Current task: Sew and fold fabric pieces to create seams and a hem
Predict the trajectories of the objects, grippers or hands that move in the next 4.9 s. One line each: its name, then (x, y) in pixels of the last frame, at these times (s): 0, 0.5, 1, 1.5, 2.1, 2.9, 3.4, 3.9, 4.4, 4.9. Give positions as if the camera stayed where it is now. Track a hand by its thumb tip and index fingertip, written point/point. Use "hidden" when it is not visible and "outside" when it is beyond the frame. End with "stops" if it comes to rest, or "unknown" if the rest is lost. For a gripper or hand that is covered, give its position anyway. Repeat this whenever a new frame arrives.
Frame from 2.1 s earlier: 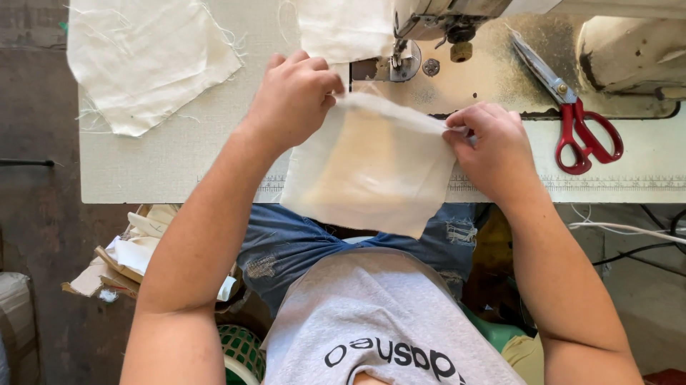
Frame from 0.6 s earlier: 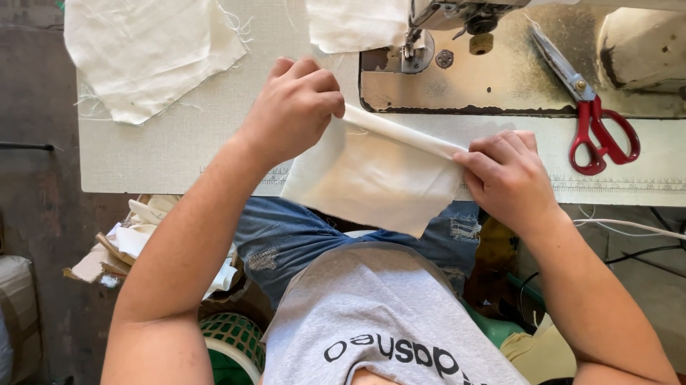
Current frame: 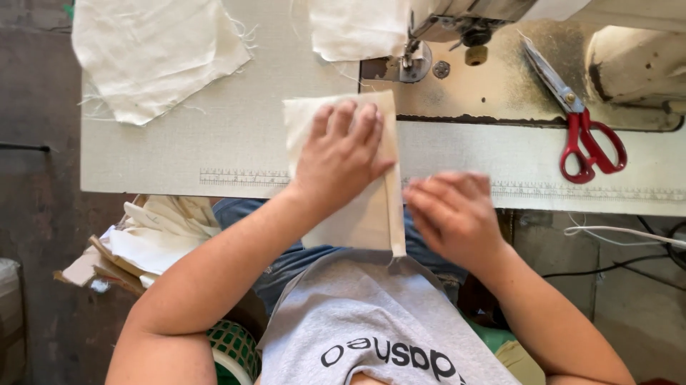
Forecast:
cream fabric piece: (345, 173) (357, 161) (359, 151) (367, 145) (370, 137) (364, 132) (367, 136) (364, 133) (363, 108) (364, 61)
left hand: (390, 156)/(376, 113) (402, 165)/(401, 121) (405, 160)/(402, 109) (410, 146)/(406, 93) (412, 138)/(408, 81) (407, 184)/(401, 139) (404, 138)/(409, 97) (397, 202)/(395, 151) (397, 186)/(391, 132) (398, 137)/(396, 79)
right hand: (406, 209)/(401, 200) (412, 146)/(411, 124) (403, 139)/(407, 106) (427, 128)/(432, 93) (613, 135)/(648, 113) (406, 209)/(407, 208) (406, 221)/(403, 211) (409, 229)/(400, 215) (406, 204)/(401, 188) (405, 159)/(400, 140)

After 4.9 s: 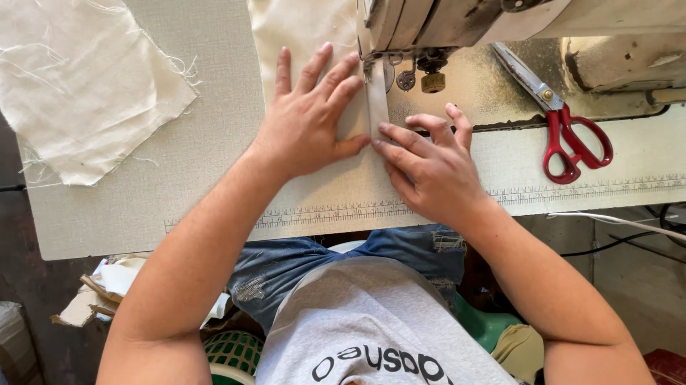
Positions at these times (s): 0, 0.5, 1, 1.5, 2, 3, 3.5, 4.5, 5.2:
cream fabric piece: (316, 73) (311, 33) (306, 12) (304, 27) stops
cream fabric piece: (84, 88) (84, 88) (84, 88) (149, 113) (320, 192) (322, 191) (325, 190) (329, 198) (320, 202)
left hand: (373, 140)/(362, 75) (371, 83)/(359, 26) (366, 47)/outside (277, 128)/(226, 98) (282, 113)/(306, 103) (285, 106)/(297, 120) (297, 110)/(301, 105) (288, 124)/(295, 138) (374, 189)/(368, 145)
right hand: (383, 163)/(375, 143) (380, 112)/(369, 84) (631, 92)/(651, 72) (496, 151)/(493, 139) (388, 179)/(398, 149) (418, 157)/(418, 158) (414, 163)/(421, 148) (424, 171)/(419, 169) (377, 212)/(378, 189)

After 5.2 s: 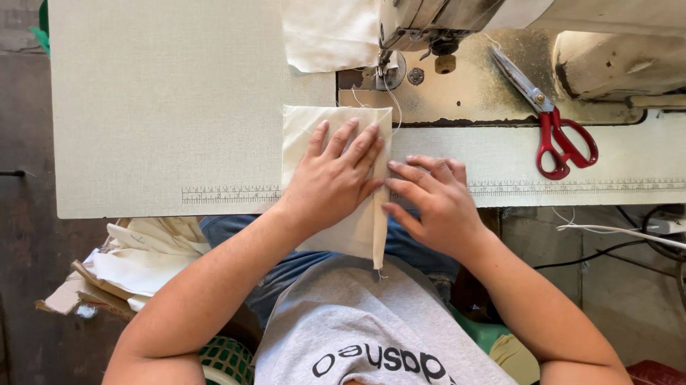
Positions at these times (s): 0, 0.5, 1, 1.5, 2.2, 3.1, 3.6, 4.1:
cream fabric piece: (337, 182) (339, 184) (340, 180) (340, 180) (344, 166) (343, 142) (347, 125) (344, 132)
left hand: (384, 179)/(381, 139) (359, 126)/(349, 81) (360, 127)/(351, 67) (385, 159)/(384, 119) (384, 149)/(383, 107) (390, 139)/(386, 87) (389, 164)/(388, 131) (395, 164)/(392, 114)
right hand: (385, 200)/(388, 179) (382, 180)/(388, 169) (385, 179)/(388, 167) (386, 172)/(386, 162) (387, 149)/(390, 106) (614, 116)/(638, 98) (391, 205)/(400, 197) (397, 215)/(388, 207)

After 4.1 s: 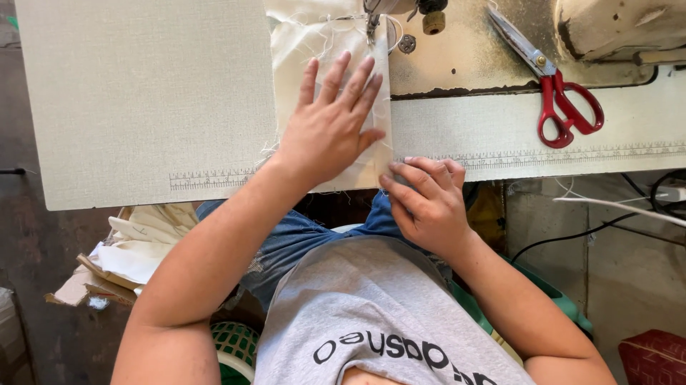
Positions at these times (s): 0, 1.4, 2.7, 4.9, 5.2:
cream fabric piece: (330, 105) (326, 81) (307, 2) hidden (227, 14)
left hand: (386, 136)/(380, 83) (368, 144)/(363, 98) (365, 48)/outside unknown
right hand: (389, 189)/(380, 180) (396, 164)/(379, 152) (630, 57)/(635, 40) (566, 260)/(537, 221) (555, 114)/(576, 83)

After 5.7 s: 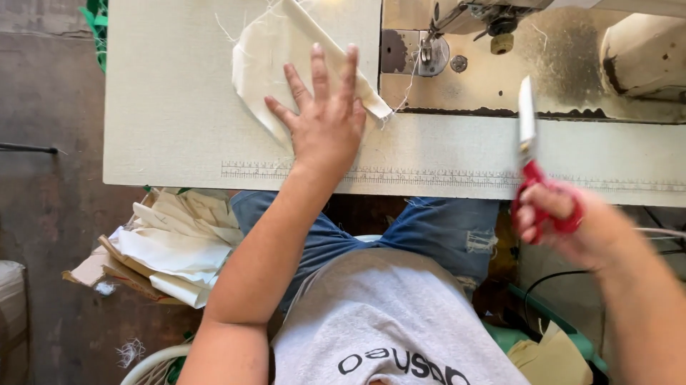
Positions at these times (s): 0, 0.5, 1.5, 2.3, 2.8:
cream fabric piece: hidden (262, 14) (279, 56) (276, 48) (276, 48)
cream fabric piece: (300, 75) (268, 98) (319, 178) (311, 163) (311, 163)
red-handled scissors: (530, 163) (365, 192) (376, 217) (369, 197) (362, 195)
left hand: (361, 104)/(349, 71) (314, 114)/(301, 106) (317, 108)/(326, 111) (280, 94)/(283, 98) (311, 96)/(303, 99)
right hand: (523, 199)/(517, 199) (395, 207)/(365, 238) (385, 264)/(390, 263) (370, 251)/(379, 244) (372, 239)/(373, 243)

